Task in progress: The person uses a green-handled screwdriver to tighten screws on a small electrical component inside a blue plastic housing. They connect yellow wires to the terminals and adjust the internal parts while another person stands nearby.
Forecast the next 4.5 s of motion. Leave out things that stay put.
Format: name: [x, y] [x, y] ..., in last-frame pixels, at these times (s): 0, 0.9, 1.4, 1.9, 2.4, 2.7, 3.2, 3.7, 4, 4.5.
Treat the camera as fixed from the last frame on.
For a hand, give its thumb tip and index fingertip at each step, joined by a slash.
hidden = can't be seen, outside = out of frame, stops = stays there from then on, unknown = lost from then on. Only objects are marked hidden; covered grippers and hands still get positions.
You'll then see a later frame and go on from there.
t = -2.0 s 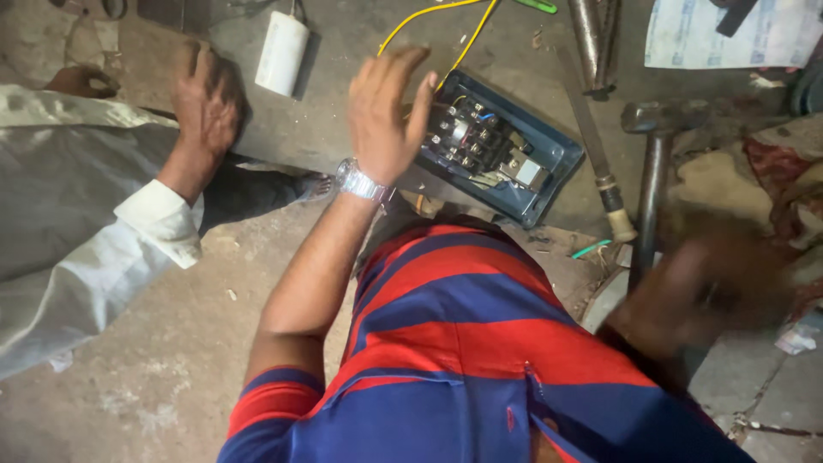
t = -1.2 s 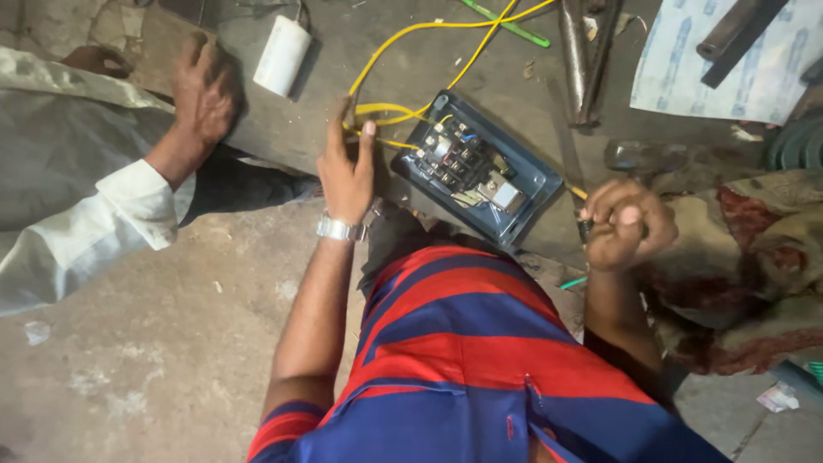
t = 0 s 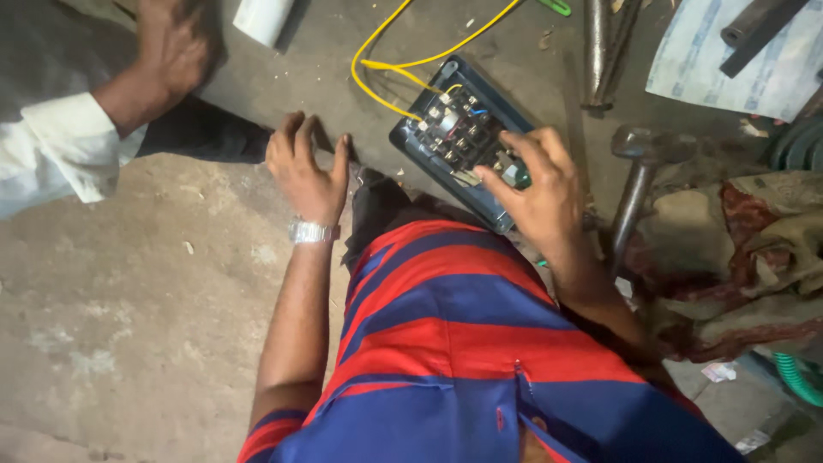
green-handled screwdriver: [518, 174] [510, 174] [517, 175] [515, 172] [560, 152] [548, 168] [537, 177] stops
left hand: [345, 138]/[314, 117] [348, 153]/[317, 126] [350, 151]/[318, 125] [349, 152]/[319, 124] [407, 191]/[395, 156] [419, 158]/[410, 97] [434, 150]/[432, 123] [449, 159]/[453, 143] [447, 155]/[451, 140] [448, 152]/[419, 130]
right hand: [481, 171]/[506, 134] [474, 171]/[500, 134] [480, 173]/[505, 138] [478, 169]/[503, 133] [532, 136]/[543, 121] [530, 155]/[531, 149] [512, 161]/[522, 161] stops

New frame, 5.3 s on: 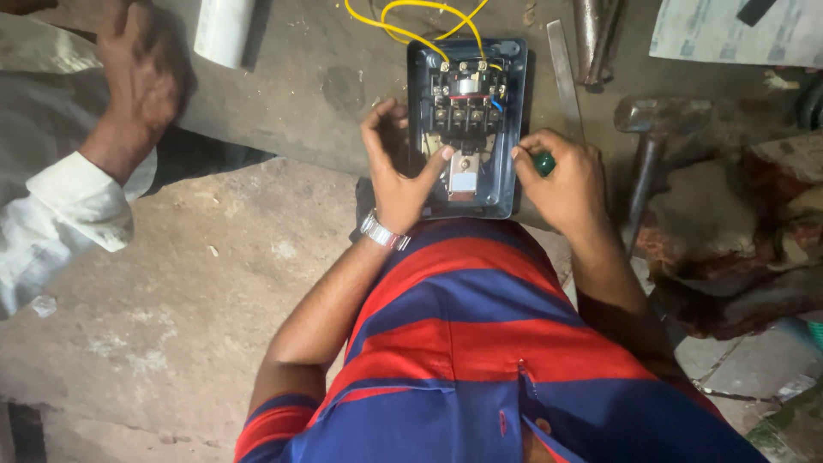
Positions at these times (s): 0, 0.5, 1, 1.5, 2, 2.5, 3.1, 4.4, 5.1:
blue electrical starter housing: [465, 129] [472, 140] [473, 144] [469, 142] [464, 137] [461, 138] [459, 142] [460, 134] [462, 129]
green-handled screwdriver: [543, 162] [536, 166] [537, 176] [529, 169] [524, 161] [521, 165] [520, 174] [514, 139] [580, 157]
left hand: [450, 150]/[392, 103] [453, 172]/[393, 121] [455, 186]/[396, 133] [449, 181]/[390, 129] [443, 173]/[409, 136] [443, 179]/[439, 162] [444, 181]/[388, 149] [443, 144]/[398, 112] [414, 116]/[394, 123]
right hand: [515, 152]/[522, 145] [514, 155]/[530, 157] [516, 163]/[532, 167] [510, 157]/[524, 162] [506, 149]/[523, 155] [504, 153]/[521, 155] [502, 163]/[516, 163] [499, 133]/[512, 130] [560, 133]/[565, 130]

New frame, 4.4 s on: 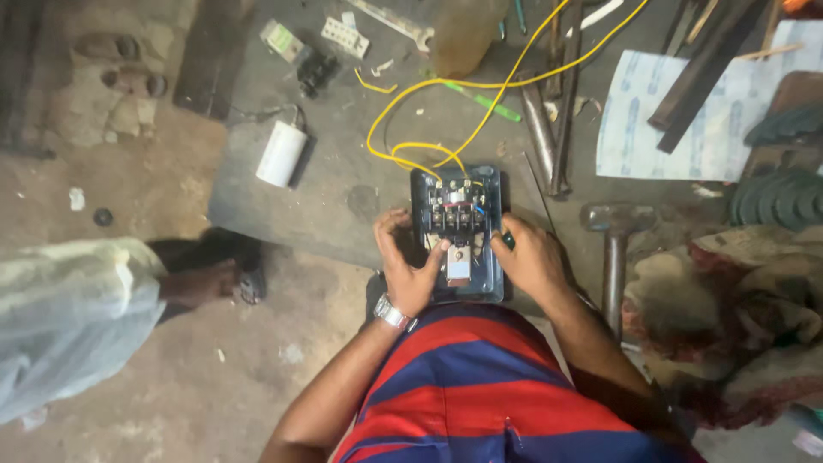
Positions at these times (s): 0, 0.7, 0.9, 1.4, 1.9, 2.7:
green-handled screwdriver: [507, 239] [563, 252] [609, 292] hidden hidden [512, 264]
left hand: [444, 243]/[405, 218] [419, 220]/[402, 227] [421, 220]/[411, 224] [424, 236]/[414, 193] [420, 235]/[412, 193] [411, 226]/[404, 191]
right hand: [493, 234]/[504, 232] [542, 231]/[547, 230] [591, 266]/[586, 263] [547, 238]/[536, 247] [515, 251]/[511, 260] [495, 252]/[496, 257]

